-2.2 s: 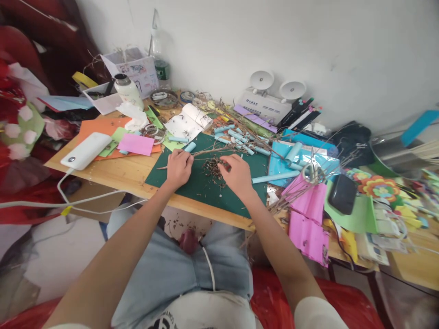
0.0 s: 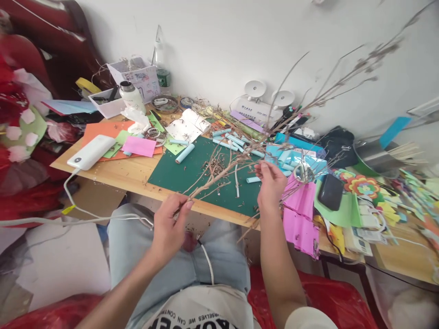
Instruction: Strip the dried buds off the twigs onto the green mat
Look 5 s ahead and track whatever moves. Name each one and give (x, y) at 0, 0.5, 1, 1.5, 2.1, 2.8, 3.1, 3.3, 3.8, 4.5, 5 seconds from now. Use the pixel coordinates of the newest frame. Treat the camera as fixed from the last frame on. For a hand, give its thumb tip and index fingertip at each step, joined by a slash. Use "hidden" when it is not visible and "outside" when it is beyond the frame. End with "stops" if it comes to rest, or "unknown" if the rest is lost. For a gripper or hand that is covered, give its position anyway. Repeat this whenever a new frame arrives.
long dried branch with buds: (254, 151) (272, 135) (206, 172) (210, 168) (210, 168) (206, 169) (205, 166) stops
bunch of bare twigs: (288, 192) (288, 192) (288, 192) (288, 192) (288, 192) (288, 192) (291, 191) (299, 193) (325, 186) (321, 191) (321, 191)
crumpled pink paper: (300, 196) (300, 196) (300, 196) (300, 196) (300, 196) (300, 196) (300, 196) (301, 191) (305, 187) stops
left hand: (189, 201)/(191, 205) (229, 178)/(230, 185) (184, 212)/(185, 213) (188, 212)/(188, 213) stops
right hand: (262, 163)/(259, 163) (252, 175)/(249, 174) (229, 176)/(227, 172) (221, 160)/(222, 162) (223, 157)/(225, 162) (264, 191)/(268, 193) (268, 205)/(272, 204) (287, 207)/(291, 204) (307, 205)/(322, 193) (278, 182)/(280, 175) (216, 159)/(216, 165)

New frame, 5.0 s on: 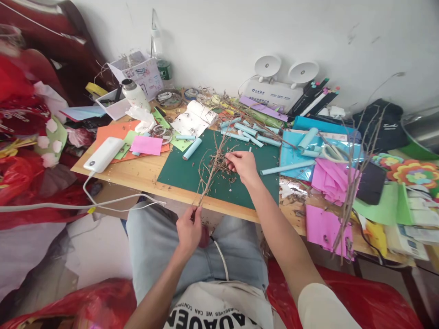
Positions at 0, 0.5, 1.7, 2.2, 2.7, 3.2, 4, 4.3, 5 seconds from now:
right hand: (225, 152)/(226, 158) (225, 158)/(224, 157) (228, 155)/(227, 158) (233, 154)/(229, 156) (232, 154)/(231, 159) (231, 155)/(227, 158) (229, 161)/(222, 163) (228, 158)/(223, 160) (234, 158)/(231, 155)

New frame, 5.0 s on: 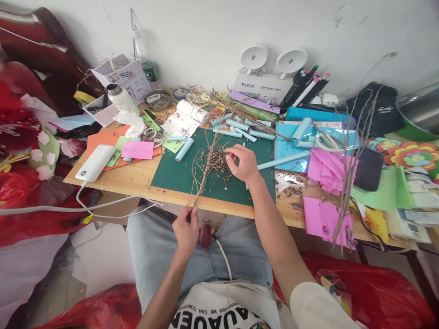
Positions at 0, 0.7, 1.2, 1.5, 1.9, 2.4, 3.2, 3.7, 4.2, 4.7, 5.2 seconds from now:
right hand: (226, 157)/(222, 154) (229, 153)/(225, 155) (229, 148)/(224, 143) (238, 144)/(233, 146) (232, 147)/(228, 149) (245, 137)/(243, 144) (221, 154)/(219, 145) (223, 152)/(219, 157) (227, 150)/(223, 158) (228, 152)/(224, 150) (221, 159)/(223, 166)

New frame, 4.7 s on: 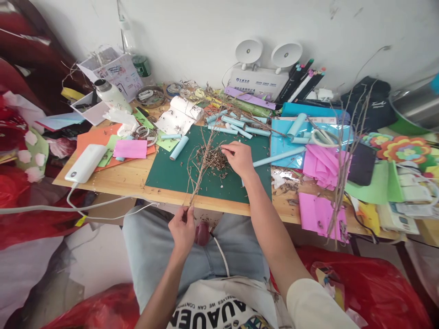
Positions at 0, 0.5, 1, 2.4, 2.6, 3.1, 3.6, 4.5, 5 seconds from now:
left hand: (191, 207)/(192, 214) (191, 208)/(192, 213) (192, 208)/(192, 214) (191, 208)/(192, 214) (191, 208)/(192, 214) (188, 198)/(187, 197) (186, 180)/(189, 177) stops
right hand: (224, 149)/(220, 147) (217, 157)/(219, 164) (214, 164)/(213, 169) (225, 149)/(223, 154) (224, 150)/(222, 154) (215, 152)/(214, 153) (226, 148)/(223, 151) (217, 151)/(215, 152) (219, 151)/(215, 153)

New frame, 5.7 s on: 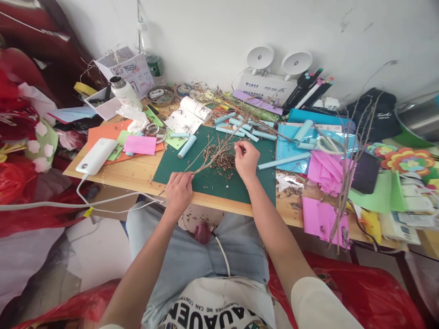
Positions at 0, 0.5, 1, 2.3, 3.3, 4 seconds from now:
right hand: (236, 146)/(232, 148) (233, 145)/(228, 143) (228, 140)/(226, 143) (231, 141)/(227, 143) (228, 147)/(227, 151) (239, 140)/(234, 137)

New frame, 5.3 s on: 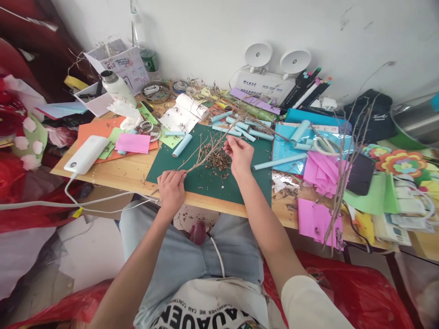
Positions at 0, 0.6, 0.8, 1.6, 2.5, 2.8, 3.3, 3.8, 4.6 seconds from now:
right hand: (228, 136)/(226, 138) (223, 140)/(219, 148) (223, 142)/(220, 151) unknown

